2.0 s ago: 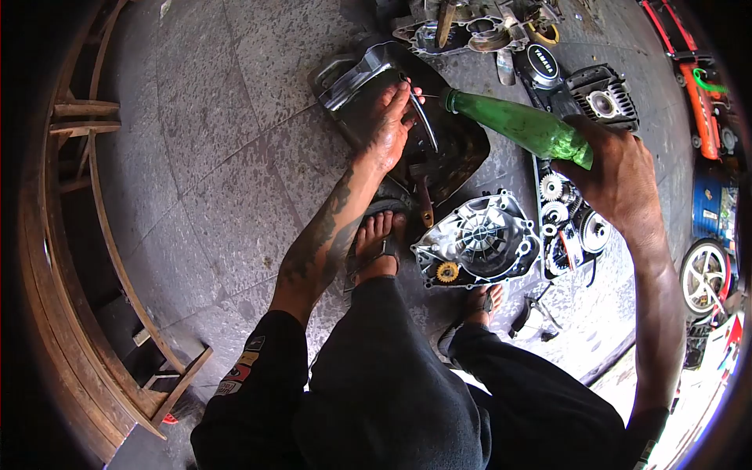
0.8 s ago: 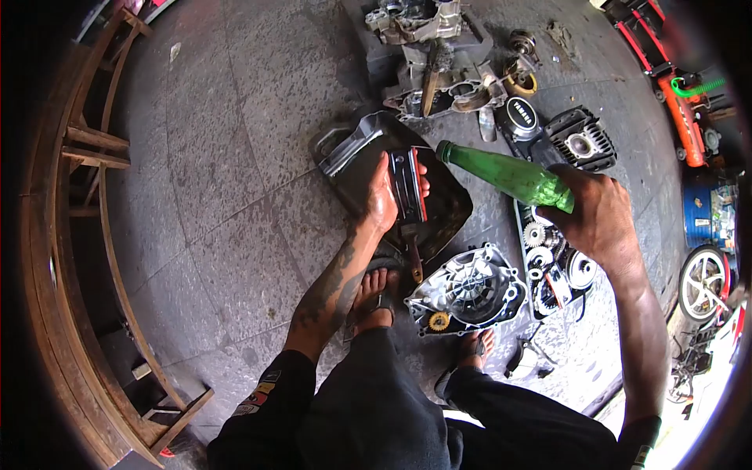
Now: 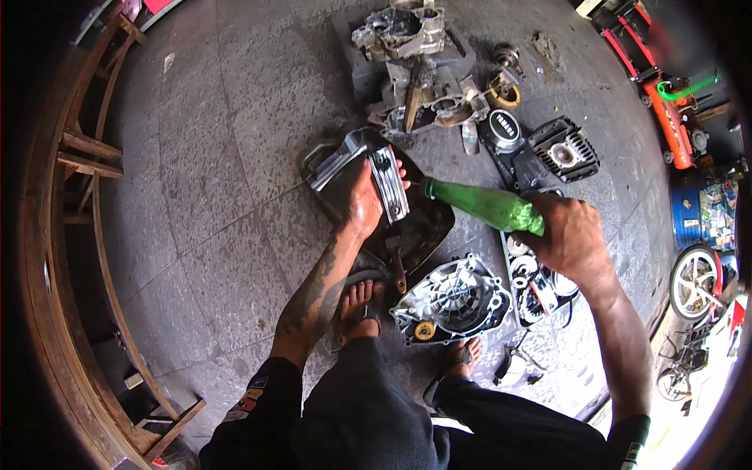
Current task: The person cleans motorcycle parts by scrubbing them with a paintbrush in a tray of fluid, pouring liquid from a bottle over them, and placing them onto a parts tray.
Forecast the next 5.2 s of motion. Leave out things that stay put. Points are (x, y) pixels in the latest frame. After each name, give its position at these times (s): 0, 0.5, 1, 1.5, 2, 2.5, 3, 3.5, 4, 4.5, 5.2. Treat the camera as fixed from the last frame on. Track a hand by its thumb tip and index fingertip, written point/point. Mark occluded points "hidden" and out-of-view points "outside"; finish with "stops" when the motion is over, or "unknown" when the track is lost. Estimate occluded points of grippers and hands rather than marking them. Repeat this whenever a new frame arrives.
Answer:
green plastic bottle: (488, 206) (495, 220) (500, 242) (592, 329) (559, 443) (538, 430) (548, 425) (544, 427) (531, 410) stops
black ribbed rectangular cover with red gasket: (389, 183) (394, 187) (390, 180) (391, 186) (375, 186) (375, 176) (531, 289) (529, 311) (527, 304) stops
left hand: (363, 159)/(390, 148) (410, 181)/(389, 151) (407, 189)/(385, 157) (398, 187)/(385, 154) (366, 189)/(357, 160) (364, 187)/(352, 155) (532, 296)/(550, 270) (528, 309)/(548, 297) (524, 303)/(544, 290) (536, 298)/(551, 284) (516, 294)/(529, 275)
right hand: (525, 234)/(526, 200) (521, 251)/(528, 216) (511, 284)/(533, 240) (554, 349)/(566, 336) (544, 435)/(548, 436) (523, 422)/(528, 426) (530, 417)/(535, 420) (527, 419)/(530, 423) (514, 401)/(522, 407) (515, 399)/(524, 406) (508, 381)/(534, 380)

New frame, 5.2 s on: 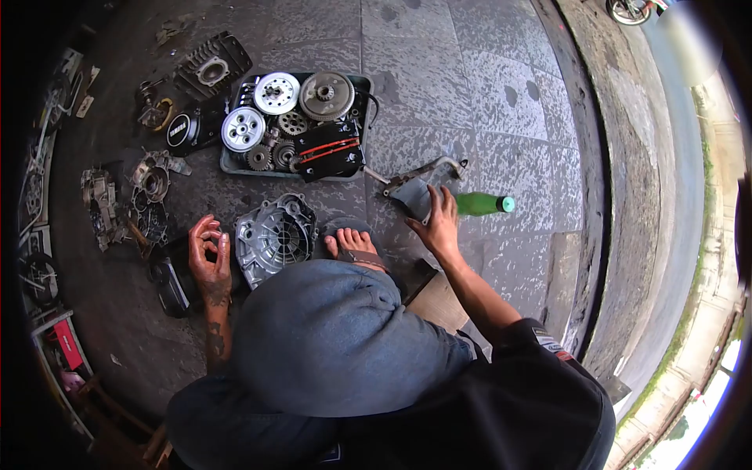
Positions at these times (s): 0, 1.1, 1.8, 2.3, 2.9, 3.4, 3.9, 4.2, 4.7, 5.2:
dark gray curved engine cover: (412, 199) hidden hidden hidden hidden (99, 268) (175, 289) (193, 281) (205, 279) (198, 284)
paintbrush with yellow-tipped brown handle: hidden hidden hidden hidden hidden hidden (227, 286) (200, 273) (174, 266) (153, 274)
left hand: (225, 235)/(212, 215) (202, 232)/(202, 209) (208, 54)/(216, 54) (232, 44)/(234, 51) (68, 175)/(98, 150) (68, 297)/(84, 272) (148, 315)/(150, 289) (159, 292)/(167, 278) (167, 279)/(176, 274) (161, 291)/(169, 283)
right hand: (414, 218)/(434, 186) (320, 171)/(309, 158) unknown

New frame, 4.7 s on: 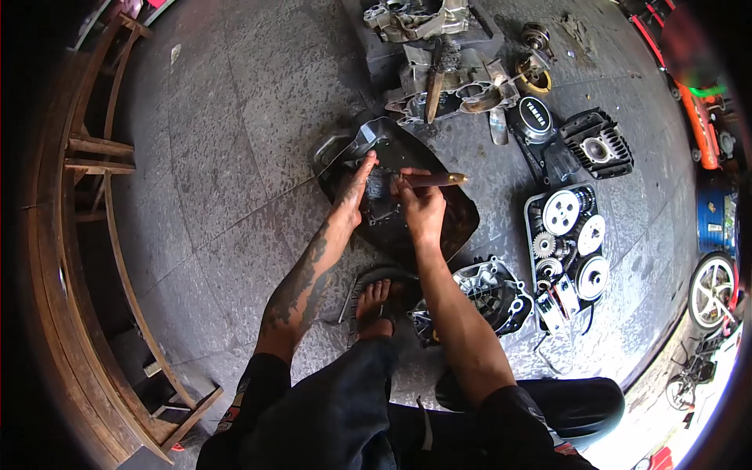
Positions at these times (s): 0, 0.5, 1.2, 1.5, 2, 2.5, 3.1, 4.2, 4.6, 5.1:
dark gray curved engine cover: (380, 197) (380, 198) (378, 187) (376, 186) (372, 193) (372, 192) (376, 187) stops
paintbrush with yellow-tipped brown handle: (418, 181) (417, 163) (413, 165) (416, 163) (393, 173) (406, 174) (432, 159) (412, 189) (421, 190) (396, 207)
left hand: (381, 158)/(378, 159) (367, 160)/(376, 165) (340, 157)/(366, 163) (333, 159)/(360, 168) (328, 169)/(359, 158) (324, 164)/(355, 155) (336, 160)/(348, 161) (342, 160)/(353, 165) (347, 161)/(355, 162) (355, 166)/(355, 164)
right hand: (403, 182)/(405, 170) (394, 168)/(397, 157) (407, 172)/(407, 164) (404, 169)/(405, 158) (380, 182)/(381, 175) (387, 174)/(383, 164) (411, 164)/(412, 153) (394, 187)/(395, 176) (402, 190)/(405, 184) (386, 208)/(385, 198)

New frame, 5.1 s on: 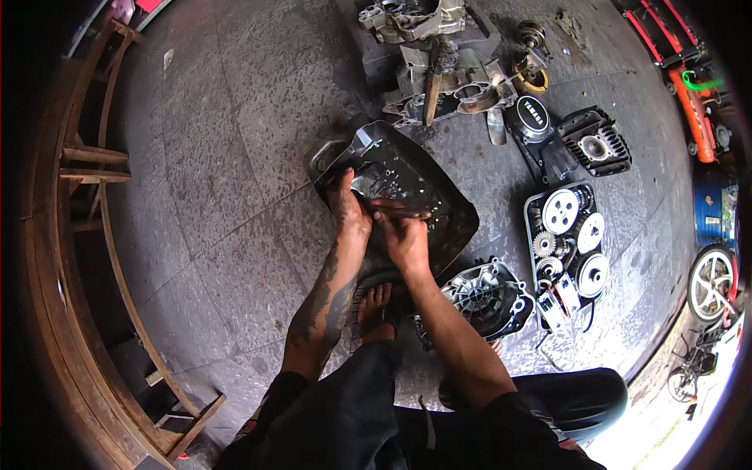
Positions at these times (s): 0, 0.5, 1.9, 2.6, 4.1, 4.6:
paintbrush with yellow-tipped brown handle: (396, 211) (429, 201) (428, 180) (431, 178) (424, 197) (430, 189)
left hand: (353, 170)/(353, 167) (383, 192)/(370, 167) (377, 196)/(369, 170) (374, 193)/(367, 166) (378, 199)/(372, 165) (371, 213)/(377, 180)
right hand: (386, 212)/(385, 202) (416, 206)/(419, 194) (415, 179)/(414, 169) (422, 178)/(421, 168) (404, 185)/(404, 175) (411, 185)/(409, 174)

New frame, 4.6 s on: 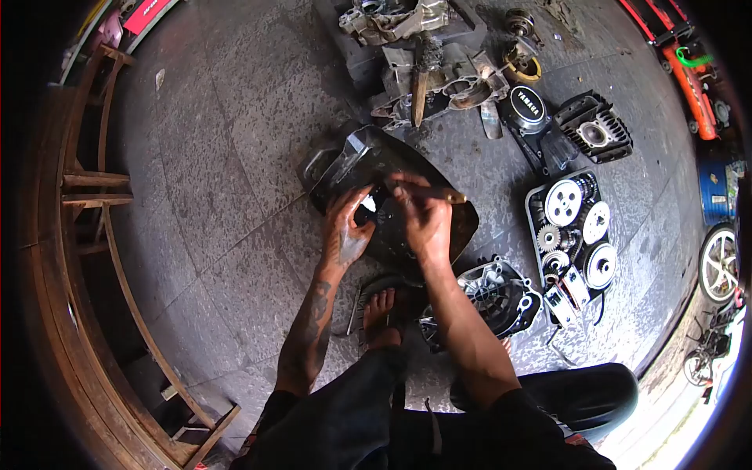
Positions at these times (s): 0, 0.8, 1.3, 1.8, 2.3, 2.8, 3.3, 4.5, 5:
dark gray curved engine cover: (369, 207) (351, 185) (359, 188) (357, 196) (353, 170) (358, 179) (371, 196) (359, 203) (364, 203)
paintbrush with yellow-tipped brown handle: (423, 192) (439, 177) (422, 178) (402, 197) (423, 202) (424, 186) (433, 184) (390, 186) (389, 188)
left hand: (367, 220)/(370, 186) (352, 205)/(342, 168) (349, 200)/(346, 164) (357, 189)/(345, 171) (359, 180)/(344, 169) (358, 187)/(343, 170) (352, 174)/(347, 162) (337, 166)/(365, 170) (345, 165)/(365, 169)
right hand: (402, 190)/(400, 178) (414, 174)/(414, 163) (397, 176)/(395, 165) (380, 199)/(375, 190) (403, 204)/(404, 192) (395, 191)/(392, 182) (407, 190)/(404, 181) (382, 191)/(376, 178) (375, 193)/(370, 182)

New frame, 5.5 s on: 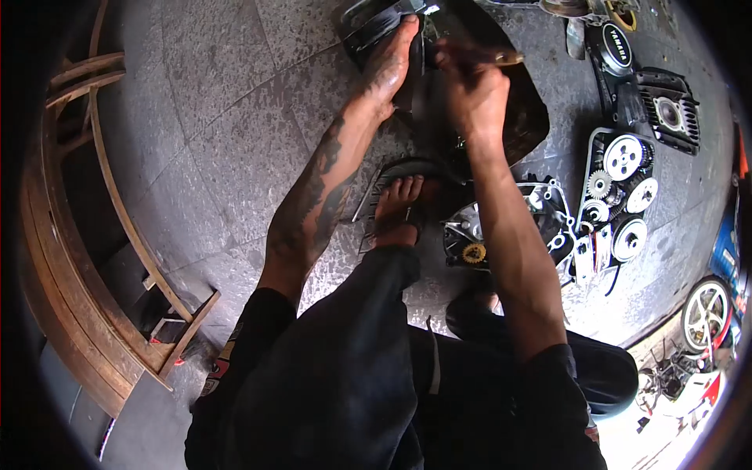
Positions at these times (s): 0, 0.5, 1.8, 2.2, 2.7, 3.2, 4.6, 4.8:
dark gray curved engine cover: (414, 68) (421, 57) (421, 52) (427, 40) (422, 51) (418, 59) (414, 57) (413, 54)
paintbrush with yellow-tipped brown handle: (472, 55) (493, 88) (471, 49) (477, 44) (478, 50) (475, 65) (486, 45) (468, 47)
left hand: (413, 24)/(427, 31) (397, 15)/(422, 17) (380, 14)/outside (364, 12)/outside (394, 0)/outside (396, 0)/(395, 0) (351, 6)/outside (346, 7)/outside
right hand: (442, 57)/(443, 44) (470, 92)/(477, 88) (448, 64)/(454, 52) (443, 62)/(447, 50) (456, 56)/(456, 41) (448, 58)/(450, 43) (452, 52)/(452, 34) (445, 62)/(444, 49)

